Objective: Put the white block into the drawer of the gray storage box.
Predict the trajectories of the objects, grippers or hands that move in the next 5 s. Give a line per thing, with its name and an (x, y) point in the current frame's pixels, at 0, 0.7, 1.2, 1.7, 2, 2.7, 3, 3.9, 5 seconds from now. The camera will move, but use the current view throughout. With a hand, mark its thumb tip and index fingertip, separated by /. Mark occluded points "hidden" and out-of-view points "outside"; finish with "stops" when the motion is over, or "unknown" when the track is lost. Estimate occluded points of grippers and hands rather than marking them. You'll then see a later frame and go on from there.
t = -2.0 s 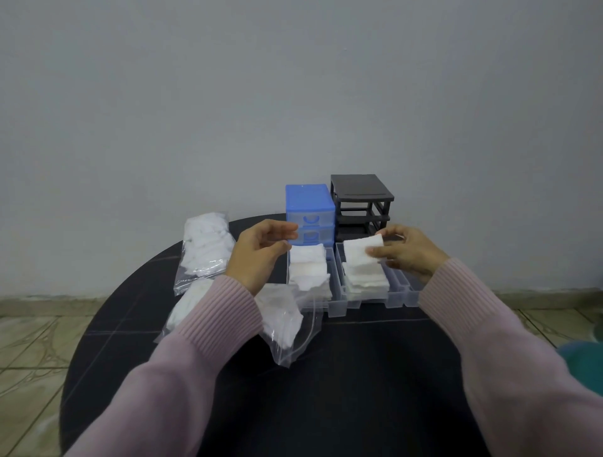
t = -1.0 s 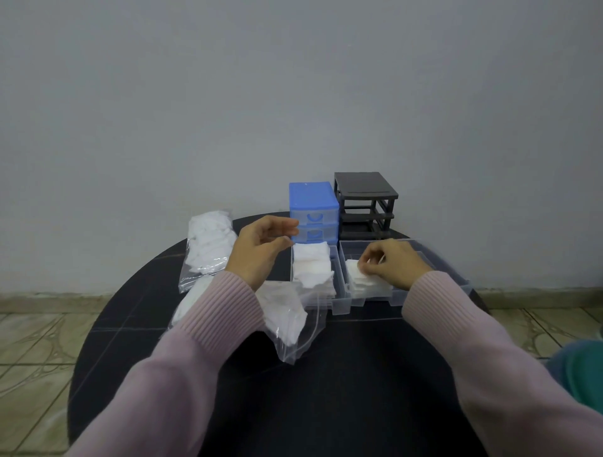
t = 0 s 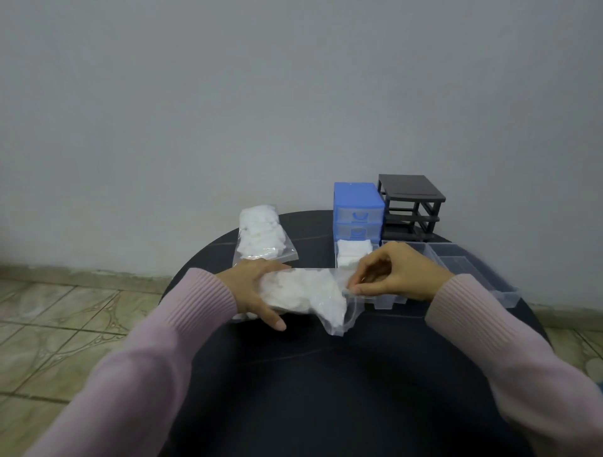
clear zip bag of cotton pads: (300, 293) (300, 301) (299, 301) (299, 301) (298, 295) (293, 264) (297, 250) (302, 249) (291, 256)
bunch of white cotton pads: hidden hidden hidden hidden hidden hidden hidden (339, 252) (373, 227)
left hand: (286, 327)/(293, 266) (280, 319)/(296, 274) (280, 318)/(297, 273) (279, 319)/(295, 275) (281, 312)/(292, 271) (289, 313)/(291, 241) (272, 260)/(282, 223) (283, 254)/(290, 226) (275, 273)/(280, 232)
right hand: (349, 292)/(348, 288) (362, 255)/(366, 253) (362, 251)/(358, 246) (347, 271)/(346, 266) (359, 254)/(351, 259) (321, 259)/(323, 229) (322, 262)/(323, 238) (331, 247)/(328, 234) (373, 218)/(370, 227)

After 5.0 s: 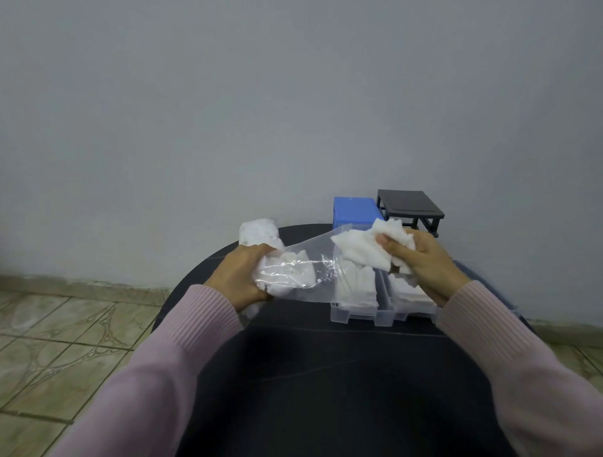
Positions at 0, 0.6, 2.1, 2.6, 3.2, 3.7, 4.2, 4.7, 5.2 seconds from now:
clear zip bag of cotton pads: (292, 271) (309, 303) (320, 301) stops
bunch of white cotton pads: (374, 245) (384, 247) (354, 226) (352, 230) (350, 231) (351, 239) (354, 243) (356, 238) (350, 232)
left hand: (276, 289)/(281, 247) (312, 329)/(308, 271) (318, 213)/(329, 212) (320, 215)/(338, 222) (330, 222)/(335, 221) (334, 234)/(338, 226) (338, 229)/(351, 231) (343, 230)/(352, 229) (321, 225)/(326, 221)
right hand: (375, 235)/(371, 244) (389, 239)/(379, 241) (355, 223)/(359, 225) (343, 229)/(356, 230) (361, 226)/(359, 231) (348, 246)/(348, 241) (343, 254)/(355, 242) (356, 231)/(368, 231) (364, 223)/(360, 220)

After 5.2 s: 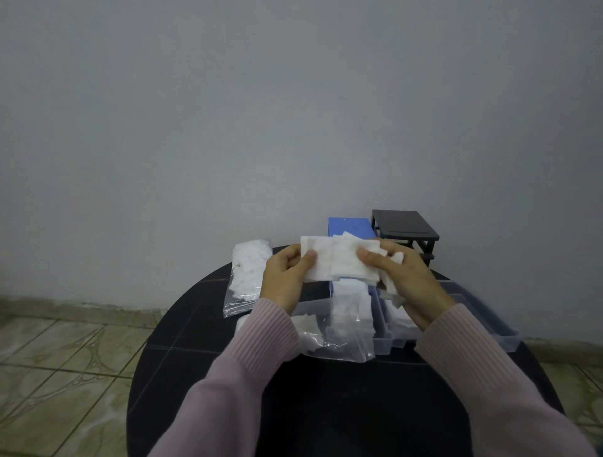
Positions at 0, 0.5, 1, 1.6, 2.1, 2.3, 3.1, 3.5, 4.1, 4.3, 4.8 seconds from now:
bunch of white cotton pads: (343, 258) (345, 265) (338, 271) (341, 266) (340, 261) (347, 273) (353, 277) (344, 270) (349, 262) (349, 263) (324, 251)
left hand: (314, 250)/(318, 246) (309, 267)/(331, 265) (323, 257)/(330, 261) (322, 244)/(330, 253) (317, 261)/(326, 258) (310, 274)/(340, 268) (356, 272)/(362, 265) (339, 265)/(347, 247) (322, 263)/(341, 265) (337, 249)/(347, 263) (311, 244)/(310, 254)
right hand: (357, 250)/(352, 247) (350, 253)/(354, 245) (344, 261)/(348, 260) (353, 249)/(359, 254) (361, 245)/(360, 246) (359, 245)/(354, 250) (348, 258)/(357, 255) (364, 252)/(375, 232) (355, 250)/(363, 229) (347, 256)/(358, 234) (372, 241)/(375, 230)

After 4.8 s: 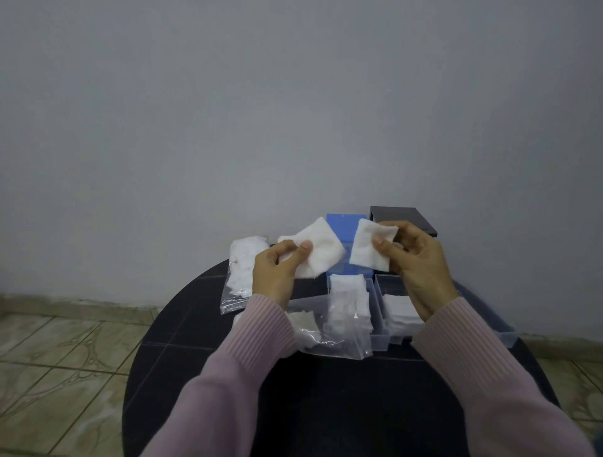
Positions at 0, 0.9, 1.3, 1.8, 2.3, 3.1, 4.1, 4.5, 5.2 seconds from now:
clear zip bag of cotton pads: (307, 329) (307, 329) (307, 329) (307, 329) (307, 329) (307, 329) (281, 331) (274, 326) (278, 312)
bunch of white cotton pads: (322, 248) (338, 264) (342, 260) (338, 252) (328, 250) (325, 254) (258, 279) (261, 282) (267, 267)
left hand: (309, 241)/(308, 250) (336, 258)/(339, 260) (352, 257)/(343, 265) (329, 257)/(332, 253) (335, 274)/(331, 238) (322, 249)/(304, 217) (257, 285)/(274, 272) (256, 336)/(268, 270) (289, 311)/(279, 250)
right hand: (371, 238)/(374, 227) (345, 253)/(350, 248) (350, 247)/(359, 238) (365, 241)/(370, 234) (340, 250)/(342, 241) (341, 258)/(343, 251) (337, 303)/(333, 308) (315, 313)/(307, 302) (290, 316)/(286, 298)

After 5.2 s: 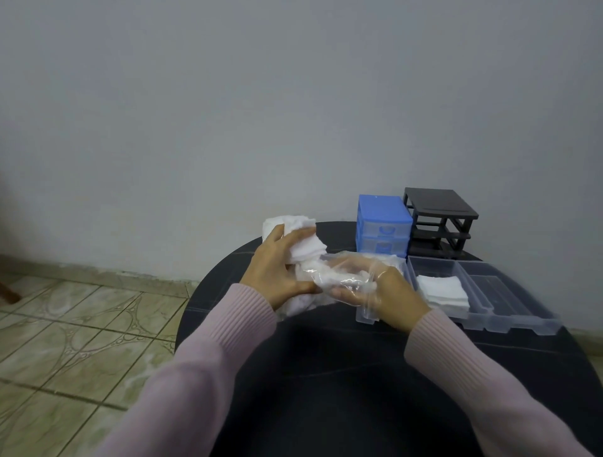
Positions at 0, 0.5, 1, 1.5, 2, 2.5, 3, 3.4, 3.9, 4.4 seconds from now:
clear zip bag of cotton pads: (320, 281) (325, 281) (326, 278) (328, 282) (337, 292) (345, 291) stops
bunch of white cotton pads: (304, 241) (301, 235) (298, 234) (301, 245) (314, 251) (333, 244) (337, 235) (343, 229) (343, 232) (341, 235)
bunch of white cotton pads: hidden (356, 275) (359, 267) (392, 254) (414, 234) (384, 239) (377, 240) stops
left hand: (326, 285)/(317, 226) (317, 287)/(314, 222) (314, 282)/(310, 222) (314, 289)/(312, 229) (328, 302)/(328, 239) (341, 242)/(353, 238) (355, 249)/(356, 231) (359, 228)/(364, 239) (338, 227)/(351, 222) (340, 236)/(347, 217)
right hand: (328, 288)/(323, 271) (349, 279)/(341, 280) (347, 271)/(338, 259) (388, 248)/(380, 242) (407, 230)/(411, 223) (379, 235)/(377, 232) (373, 235)/(375, 231) (371, 238)/(374, 235) (375, 234)/(380, 235) (368, 237)/(375, 230)

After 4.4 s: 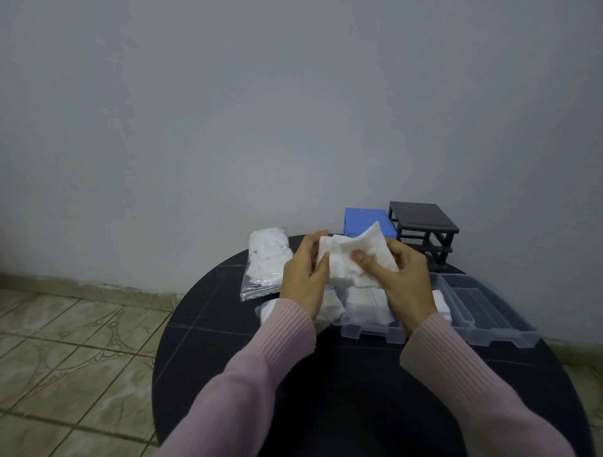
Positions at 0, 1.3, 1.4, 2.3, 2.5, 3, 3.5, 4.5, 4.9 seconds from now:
bunch of white cotton pads: (326, 250) (334, 254) (333, 248) (322, 249) (323, 252) (337, 258) (338, 256) (326, 252) (340, 257)
bunch of white cotton pads: (360, 257) (363, 257) (364, 257) (356, 264) (356, 266) (368, 265) (376, 261) (359, 266) (373, 260)
left hand: (324, 251)/(331, 232) (329, 241)/(338, 237) (338, 245)/(339, 238) (328, 253)/(320, 236) (326, 257)/(321, 240) (335, 252)/(336, 236) (345, 253)/(341, 234) (335, 253)/(325, 227) (347, 243)/(348, 233)
right hand: (351, 252)/(358, 246) (355, 252)/(362, 250) (356, 252)/(363, 248) (351, 252)/(349, 259) (351, 252)/(349, 257) (349, 256)/(354, 255) (351, 252)/(356, 249) (337, 272)/(349, 260) (339, 270)/(364, 259)

